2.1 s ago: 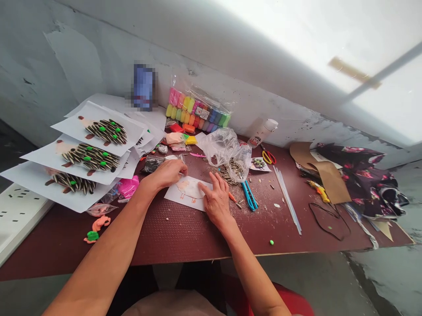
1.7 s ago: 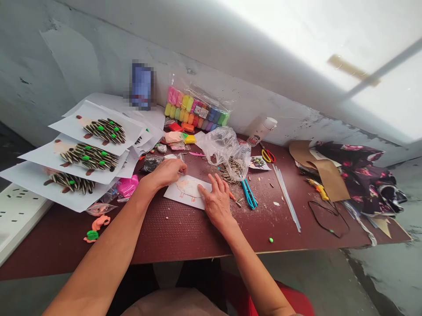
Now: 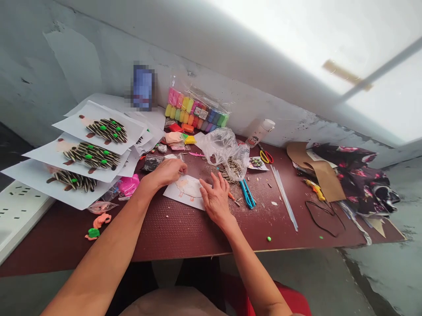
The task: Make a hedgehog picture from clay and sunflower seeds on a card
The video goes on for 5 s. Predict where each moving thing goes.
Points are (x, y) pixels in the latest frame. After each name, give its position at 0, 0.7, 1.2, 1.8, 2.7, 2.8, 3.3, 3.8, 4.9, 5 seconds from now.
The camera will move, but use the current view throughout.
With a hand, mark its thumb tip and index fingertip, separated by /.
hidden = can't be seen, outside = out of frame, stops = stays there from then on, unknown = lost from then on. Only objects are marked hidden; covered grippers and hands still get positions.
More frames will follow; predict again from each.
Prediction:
white card with hedgehog outline: (186, 192) (184, 192) (185, 192) (191, 184) stops
small plastic bag of white clay: (171, 157) (171, 157) (171, 157) (171, 157) (171, 157) (171, 157) (171, 157) (171, 157) (179, 154) (182, 155)
left hand: (177, 173)/(185, 175) (178, 173)/(185, 174) (179, 171)/(184, 174) (177, 170)/(182, 172) (176, 170)/(182, 173) (176, 170)/(182, 173) (176, 170)/(182, 172) (176, 171)/(181, 173) (178, 158)/(184, 153) (185, 158)/(187, 154)
right hand: (202, 188)/(199, 180) (196, 187)/(193, 180) (198, 183)/(196, 175) (207, 182)/(198, 174) (209, 187)/(203, 177) (207, 188)/(201, 179) (202, 185)/(200, 177) (199, 186)/(197, 179) (195, 166)/(191, 165) (196, 164)/(193, 160)

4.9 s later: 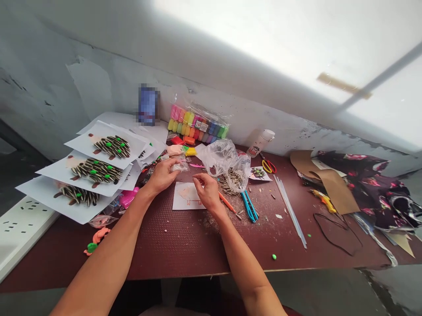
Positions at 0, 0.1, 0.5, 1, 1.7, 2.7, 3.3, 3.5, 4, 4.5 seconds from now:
small plastic bag of white clay: (179, 166) (181, 168) (189, 176) (187, 178) (188, 178) (176, 165) (171, 166) stops
left hand: (178, 170)/(183, 165) (185, 170)/(187, 166) (191, 179)/(196, 176) (195, 181)/(195, 178) (191, 182)/(196, 174) (171, 169)/(181, 158) (177, 181)/(182, 183) stops
right hand: (194, 178)/(191, 177) (196, 176)/(193, 172) (199, 177)/(191, 174) (192, 182)/(188, 179) (193, 181)/(190, 182) (199, 187)/(190, 185) (196, 188)/(188, 185) (196, 189)/(187, 186) (200, 190)/(190, 189) (198, 191)/(188, 185)

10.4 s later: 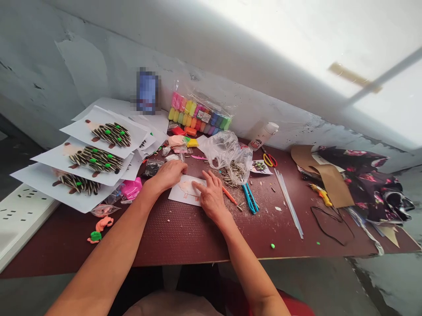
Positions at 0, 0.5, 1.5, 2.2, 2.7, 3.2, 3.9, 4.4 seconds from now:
small plastic bag of white clay: (173, 158) (173, 158) (178, 152) (194, 170) (195, 173) (195, 174) (196, 176) (192, 169)
left hand: (179, 172)/(184, 175) (179, 172)/(184, 175) (174, 156)/(178, 149) (202, 174)/(196, 175) (200, 178)/(200, 173) (203, 179)/(202, 176) (202, 180)/(203, 175) (195, 172)/(196, 170)
right hand: (202, 191)/(191, 184) (207, 189)/(197, 183) (215, 191)/(206, 193) (205, 171)/(201, 170) (200, 177)/(197, 172) (198, 179)/(197, 177) (200, 182)/(198, 181) (209, 178)/(207, 183)

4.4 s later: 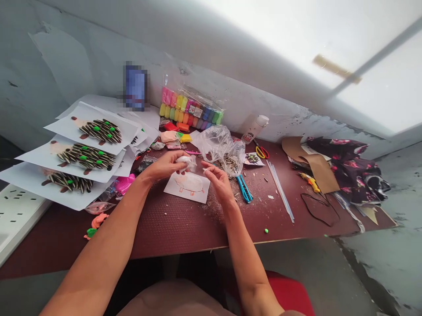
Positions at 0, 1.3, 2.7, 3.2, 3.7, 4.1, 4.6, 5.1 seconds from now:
small plastic bag of white clay: (187, 162) (182, 161) (175, 159) stops
left hand: (189, 166)/(190, 164) (182, 170)/(185, 158) (169, 164)/(174, 159) stops
right hand: (204, 170)/(202, 176) (210, 190)/(201, 185) (203, 184)/(198, 179) (210, 185)/(201, 175) (204, 189)/(196, 180) (205, 191)/(197, 182) (205, 192)/(194, 182) (208, 191)/(198, 182)

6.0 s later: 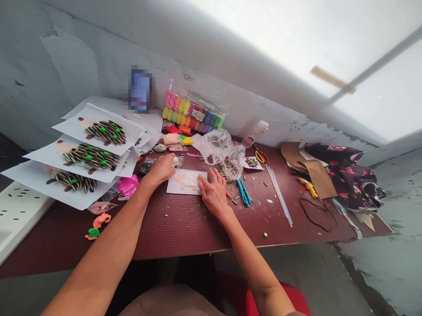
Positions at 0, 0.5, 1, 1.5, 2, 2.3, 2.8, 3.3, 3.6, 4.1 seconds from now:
right hand: (201, 184)/(198, 177) (196, 189)/(194, 183) (191, 187)/(189, 180) (187, 191)/(184, 184) (191, 191)/(191, 183) (190, 187)/(189, 178) (194, 184)/(194, 177) (188, 183)/(186, 178) (186, 184)/(185, 177) (192, 181)/(189, 175)

